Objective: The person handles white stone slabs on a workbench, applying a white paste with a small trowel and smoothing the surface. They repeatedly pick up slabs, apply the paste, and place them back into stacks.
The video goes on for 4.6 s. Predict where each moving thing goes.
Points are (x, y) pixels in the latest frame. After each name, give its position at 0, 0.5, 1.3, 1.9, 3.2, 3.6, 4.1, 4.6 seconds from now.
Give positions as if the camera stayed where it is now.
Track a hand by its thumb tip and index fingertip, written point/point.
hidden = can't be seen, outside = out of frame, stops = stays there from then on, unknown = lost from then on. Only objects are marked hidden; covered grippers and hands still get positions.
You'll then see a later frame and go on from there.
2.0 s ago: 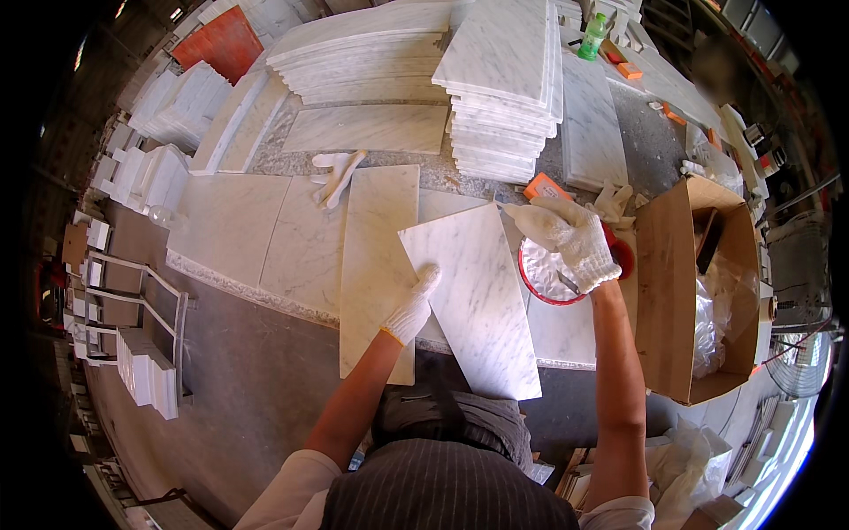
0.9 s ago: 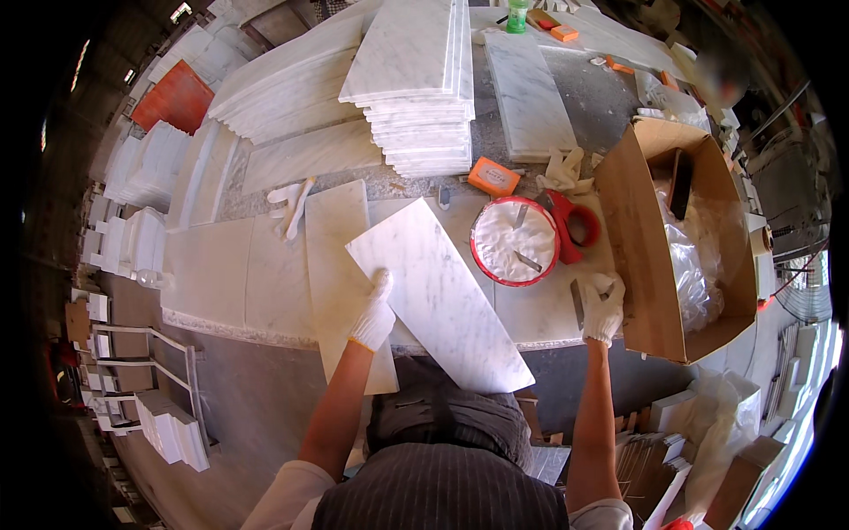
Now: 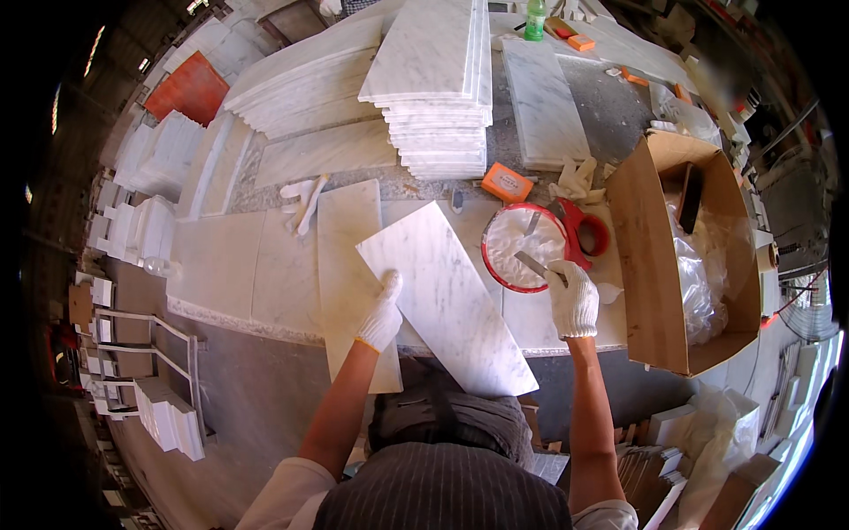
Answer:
small white squeeze bottle: (608, 293) (608, 293) (608, 293) (608, 293) (608, 293) (608, 293) (616, 300) (497, 228)
flat metal scraper blade: (536, 266) (530, 268) (475, 205) (471, 205) (537, 269) stops
right hand: (552, 274)/(554, 269) (542, 274)/(543, 270) (498, 211)/(496, 207) (494, 212)/(491, 206) (562, 295)/(576, 280) (597, 305)/(622, 295) (610, 295)/(620, 289) (510, 237)/(510, 213)

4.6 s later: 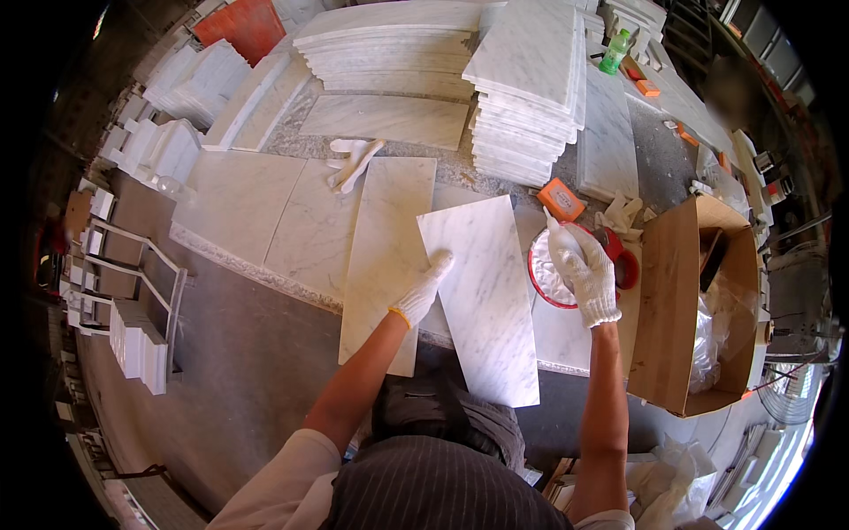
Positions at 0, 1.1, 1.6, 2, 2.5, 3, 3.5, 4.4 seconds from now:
small white squeeze bottle: (561, 241) (542, 219) (543, 220) (547, 219) (633, 322) (630, 337) stops
flat metal scraper blade: (572, 288) (572, 288) (572, 288) (572, 288) (572, 288) (572, 288) (573, 290) (551, 285)
right hand: (564, 253)/(568, 229) (539, 218)/(541, 205) (541, 220)/(542, 203) (548, 220)/(550, 204) (627, 324)/(632, 311) (617, 354)/(637, 352) (573, 302)/(584, 286) (562, 293)/(563, 287)

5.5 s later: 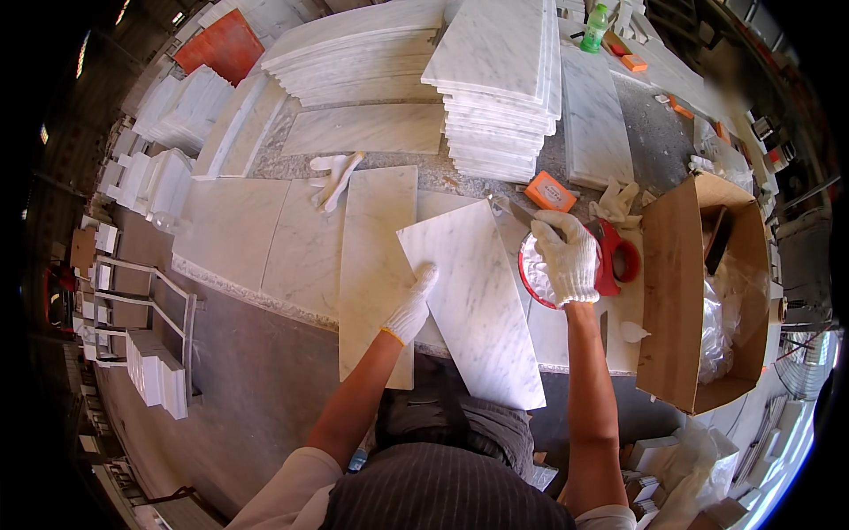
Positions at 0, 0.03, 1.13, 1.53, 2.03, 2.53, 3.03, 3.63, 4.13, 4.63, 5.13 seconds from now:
small white squeeze bottle: (633, 331) (633, 331) (633, 331) (633, 331) (633, 331) (628, 332) (576, 257) (525, 225) (523, 222) (523, 220) (592, 263)
flat metal scraper blade: (519, 213) (518, 213) (515, 210) (566, 260) (560, 284) stops
right hand: (536, 226)/(536, 219) (536, 226)/(536, 219) (537, 224)/(540, 214) (581, 272)/(583, 266) (583, 315)/(597, 305) (623, 333)/(639, 332) (578, 271)/(584, 242) (526, 224)/(526, 205) (521, 222)/(523, 205) (522, 220)/(522, 204) (601, 279)/(584, 253)

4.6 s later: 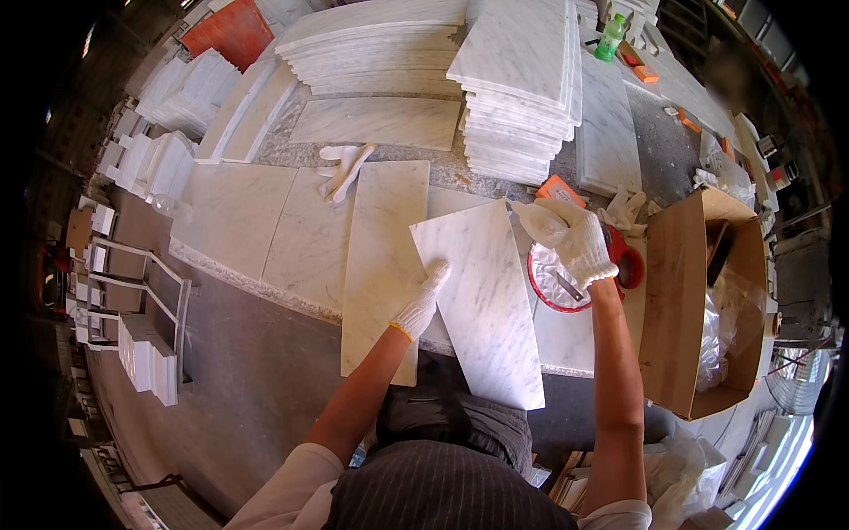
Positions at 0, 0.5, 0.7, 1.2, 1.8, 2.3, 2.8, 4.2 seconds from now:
white marble slab: (484, 302) (485, 305) (490, 308) (485, 308) (484, 306) (484, 289) (445, 295) (391, 298)
small white squeeze bottle: (540, 223) (605, 268) (638, 330) (628, 341) stops
left hand: (447, 264)/(445, 265) (444, 267)/(442, 268) (453, 263)/(444, 262) (457, 282)/(457, 277) (460, 298)/(460, 292) (459, 286)/(454, 280) (502, 268)/(467, 248) (413, 266)/(393, 256)
right hand: (538, 223)/(538, 207) (612, 285)/(594, 258) (634, 331)/(637, 314) (619, 339)/(640, 329) (531, 341)/(553, 321) (517, 321)/(527, 317) (460, 313)/(436, 307) (573, 287)/(585, 276)

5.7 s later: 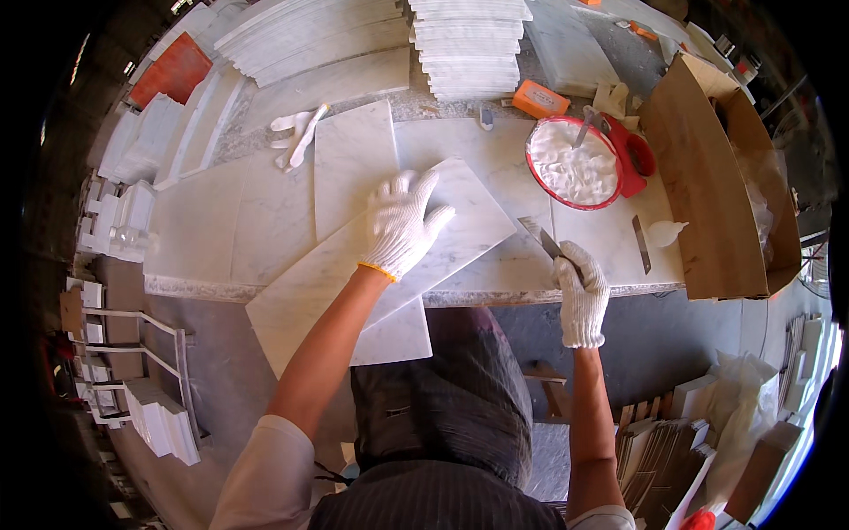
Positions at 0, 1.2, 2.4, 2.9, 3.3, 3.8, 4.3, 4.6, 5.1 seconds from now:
flat metal scraper blade: (544, 240) (497, 222) (498, 225) (485, 266) (490, 224) (477, 234) (488, 228) (483, 246) (572, 265)
left hand: (448, 211)/(432, 176) (458, 286)/(449, 229) (457, 282)/(447, 226) (459, 279)/(445, 222) (459, 281)/(445, 218) (458, 281)/(443, 219) (458, 281)/(444, 220) (460, 279)/(448, 220) (455, 281)/(455, 229)
right hand: (559, 266)/(562, 249) (529, 235)/(520, 220) (520, 251)/(520, 234) (502, 272)/(492, 258) (519, 239)/(511, 226) (511, 243)/(501, 227) (522, 238)/(509, 224) (518, 255)/(506, 241) (577, 294)/(578, 288)

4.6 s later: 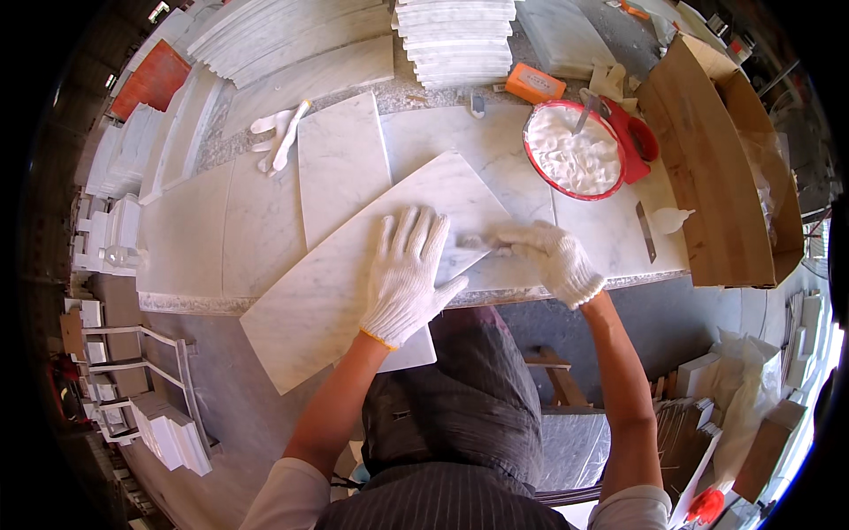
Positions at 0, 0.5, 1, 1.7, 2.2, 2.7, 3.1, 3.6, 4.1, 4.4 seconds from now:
white marble slab: (378, 268) (375, 269) (375, 270) (373, 270) (375, 266) (374, 270) (368, 271) (347, 239) (344, 230) (341, 233)
flat metal scraper blade: (482, 242) (575, 256) (518, 231) (517, 247) (520, 259) (544, 241) (594, 277) (536, 200) (429, 251) (415, 270)
left hand: (459, 278)/(442, 217) (454, 281)/(450, 226) (446, 292)/(455, 259) (454, 300)/(453, 257) (452, 302)/(453, 260) (453, 299)/(451, 250) (435, 286)/(449, 244) (380, 240)/(379, 213) (368, 242)/(371, 221) (355, 247)/(365, 230)
right hand: (519, 249)/(505, 236) (581, 286)/(582, 280) (536, 258)/(535, 231) (530, 281)/(529, 247) (517, 281)/(517, 249) (544, 270)/(538, 257) (580, 296)/(569, 292) (558, 232)/(548, 198) (481, 238)/(453, 225) (475, 254)/(437, 242)

